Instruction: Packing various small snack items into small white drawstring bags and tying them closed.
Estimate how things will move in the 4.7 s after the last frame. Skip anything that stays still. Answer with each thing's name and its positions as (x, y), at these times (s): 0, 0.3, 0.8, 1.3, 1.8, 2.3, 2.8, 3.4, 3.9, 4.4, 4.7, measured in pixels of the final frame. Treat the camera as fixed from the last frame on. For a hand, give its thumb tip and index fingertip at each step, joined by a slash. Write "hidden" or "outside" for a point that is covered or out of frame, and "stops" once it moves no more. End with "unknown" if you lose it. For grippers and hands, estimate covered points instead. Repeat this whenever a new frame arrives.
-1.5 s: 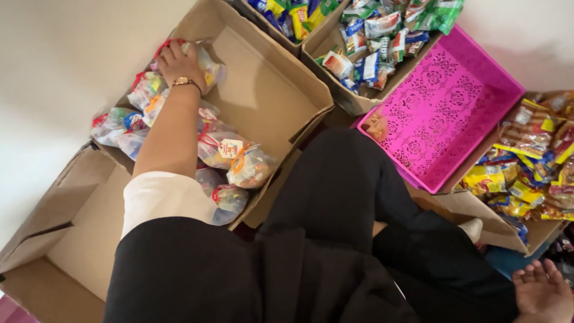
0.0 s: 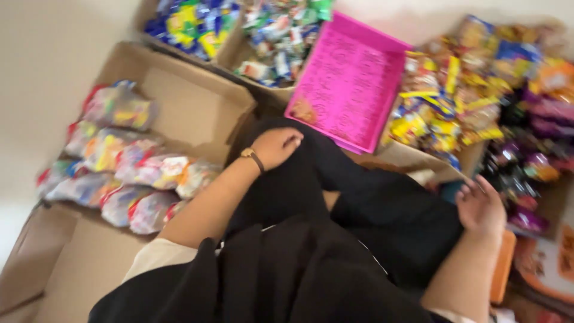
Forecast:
white drawstring bag with green print: hidden outside outside outside outside outside (557, 283) (449, 280) (433, 270) (427, 268) (414, 252)
left hand: (295, 143)/(298, 140) (309, 147)/(308, 143) (296, 132)/(298, 132) (296, 126)/(300, 122) (294, 126)/(299, 121) (294, 124)/(299, 119) (332, 156)/(323, 155) (438, 265)/(448, 254) (442, 265)/(472, 272) (428, 264)/(434, 264) (379, 247)/(378, 227)
right hand: (488, 184)/(482, 177) (535, 231)/(528, 222) outside outside outside outside outside (485, 298)/(525, 279) (485, 284)/(492, 288) (463, 305)/(480, 304) (469, 294)/(462, 299)

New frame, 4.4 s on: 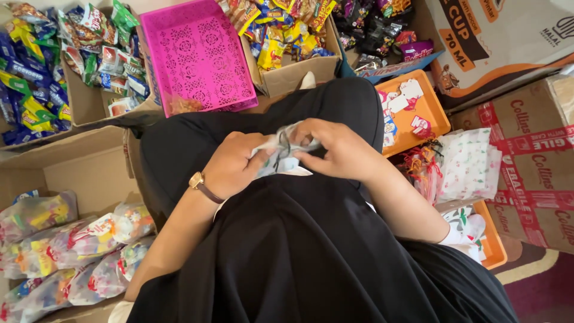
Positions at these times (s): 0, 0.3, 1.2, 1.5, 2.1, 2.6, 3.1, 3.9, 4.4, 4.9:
white drawstring bag with green print: (283, 151) (279, 148) (294, 131) (284, 131) (261, 131) (252, 100) (254, 82) (278, 108) (238, 108) (259, 112)
black snack packet: hidden hidden hidden hidden hidden (376, 8) (378, 18) (283, 41) (242, 92) hidden
left hand: (268, 147)/(277, 144) (246, 165)/(241, 152) (289, 149)/(280, 138) (272, 139)/(272, 120) (240, 126)/(256, 97) (243, 86)/(242, 55) (248, 80)/(244, 46) (265, 97)/(263, 47) (236, 125)/(232, 76) (257, 133)/(262, 83)
right hand: (297, 155)/(302, 144) (306, 144)/(311, 151) (297, 152)/(290, 143) (274, 166)/(270, 147) (348, 66)/(340, 55) (376, 19)/outside (379, 28)/(383, 6) (298, 54)/(313, 18) (255, 107)/(252, 107) (270, 125)/(259, 119)

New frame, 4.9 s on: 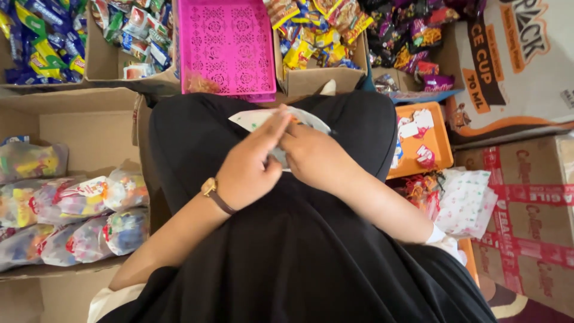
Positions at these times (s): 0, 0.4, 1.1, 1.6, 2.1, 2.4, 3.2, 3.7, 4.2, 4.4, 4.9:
white drawstring bag with green print: (274, 127) (277, 145) (286, 117) (274, 96) (264, 100) (253, 102) (221, 140) (244, 160) (244, 153) (243, 151) (241, 159)
black snack packet: hidden hidden (288, 113) (274, 91) (265, 95) (253, 96) hidden hidden hidden hidden hidden
yellow and red snack packet: (350, 20) (350, 20) (350, 20) (349, 11) (353, 24) outside (254, 172) (249, 163) (248, 137) (249, 136) (236, 149)
left hand: (274, 156)/(293, 111) (282, 175)/(315, 158) (253, 128)/(274, 99) (243, 113)/(260, 82) (232, 118)/(250, 86) (225, 121)/(239, 82) (247, 179)/(263, 144) (244, 174)/(232, 159) (245, 187)/(237, 153) (243, 181)/(237, 158) (250, 187)/(241, 156)
right hand: (288, 149)/(278, 140) (278, 153)/(277, 149) (361, 27)/(355, 23) (353, 24)/(363, 32) (359, 27)/(359, 25) (355, 27)/(354, 20) (256, 181)/(252, 163) (250, 206)/(225, 142) (255, 151)/(244, 140) (248, 177)/(240, 123) (246, 158)/(234, 153)

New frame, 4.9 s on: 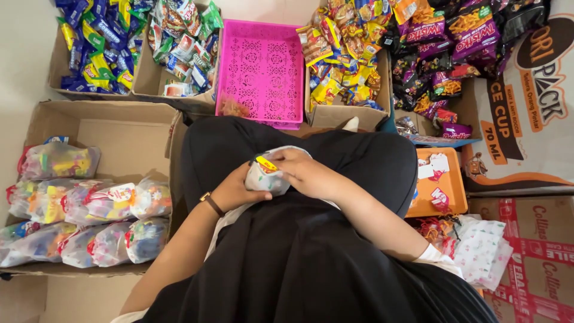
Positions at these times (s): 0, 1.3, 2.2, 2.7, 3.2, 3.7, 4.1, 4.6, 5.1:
white drawstring bag with green print: (271, 174) (263, 173) (273, 162) (282, 117) (268, 108) (268, 110) (271, 105) (257, 111) (260, 121)
black snack packet: hidden hidden hidden (294, 111) (276, 102) (277, 103) (282, 99) hidden hidden
yellow and red snack packet: (266, 164) (257, 187) (271, 165) (276, 121) (262, 109) (261, 112) (266, 108) (262, 123) (257, 141)
blue and white snack packet: hidden hidden hidden (201, 87) (201, 87) (197, 80) (192, 85) (259, 130) (250, 136)
left hand: (274, 202)/(267, 171) (251, 180)/(241, 179) (251, 179)/(257, 166) (197, 106)/(197, 98) (215, 88)/(211, 83) (210, 84)/(202, 80) (191, 83)/(170, 68) (245, 131)/(248, 127) (232, 132)/(238, 128)
right hand: (279, 174)/(267, 168) (261, 199)/(265, 192) (293, 166)/(284, 143) (298, 132)/(301, 102) (283, 121)/(282, 94) (283, 123)/(281, 96) (286, 120)/(287, 91) (273, 138)/(272, 101) (264, 150)/(258, 114)

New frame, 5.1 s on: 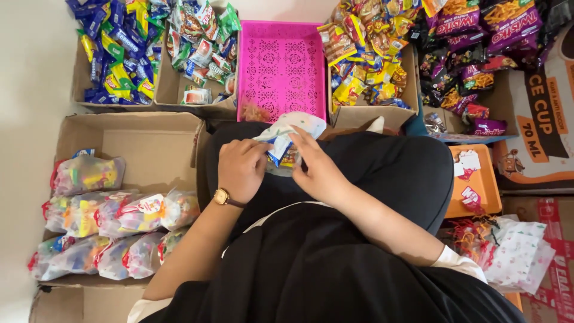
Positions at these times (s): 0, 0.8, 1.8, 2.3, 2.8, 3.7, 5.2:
white drawstring bag with green print: (291, 139) (297, 145) (273, 105) (270, 106) (273, 103) (277, 124) (234, 188)
yellow and red snack packet: (289, 160) (284, 167) (271, 115) (267, 115) (270, 112) (276, 134) hidden
blue and white snack packet: (278, 149) hidden (279, 111) (276, 111) (278, 110) hidden hidden
yellow and green snack packet: hidden hidden (137, 88) (146, 87) (142, 83) (261, 114) (232, 193)
left hand: (263, 150)/(269, 147) (276, 161)/(287, 154) (137, 95)/(124, 88) (148, 99)/(142, 84) (141, 93)/(141, 90) (243, 135)/(244, 130) (233, 196)/(216, 202)
right hand: (296, 168)/(289, 132) (293, 174)/(282, 141) (289, 121)/(289, 93) (284, 122)/(284, 95) (286, 118)/(286, 93) (290, 142)/(293, 105) (239, 205)/(230, 158)

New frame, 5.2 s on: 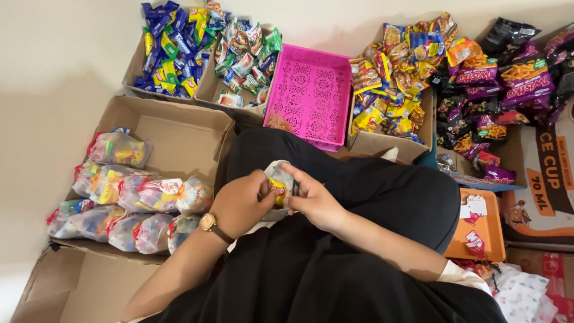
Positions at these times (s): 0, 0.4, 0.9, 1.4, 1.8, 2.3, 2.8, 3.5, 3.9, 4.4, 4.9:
white drawstring bag with green print: (279, 187) (280, 193) (279, 198) (279, 196) (277, 196) (280, 193) (284, 185) (281, 195) (274, 208) (279, 198) (283, 190)
blue and white snack packet: hidden hidden hidden hidden hidden hidden (274, 182) (271, 193) (274, 200) hidden hidden
yellow and green snack packet: (278, 190) (286, 194) (292, 202) (295, 202) (292, 204) (289, 205) (297, 193) (287, 212) (284, 225) (279, 209) hidden
left hand: (276, 193)/(261, 197) (284, 230)/(278, 198) (264, 207)/(268, 213) (260, 204)/(263, 206) (269, 218)/(268, 214) (266, 209)/(264, 199) (271, 202)/(273, 197) (262, 207)/(263, 207) (261, 219)/(267, 219) (276, 212)/(275, 214) (274, 202)/(280, 192)
right hand: (282, 202)/(280, 160) (294, 196)/(281, 175) (298, 207)/(296, 196) (301, 206)/(294, 204) (296, 214)/(290, 204) (294, 218)/(292, 204) (298, 206)/(295, 190) (293, 222)/(283, 199) (291, 219)/(288, 217) (285, 196)/(285, 180) (300, 188)/(298, 181)

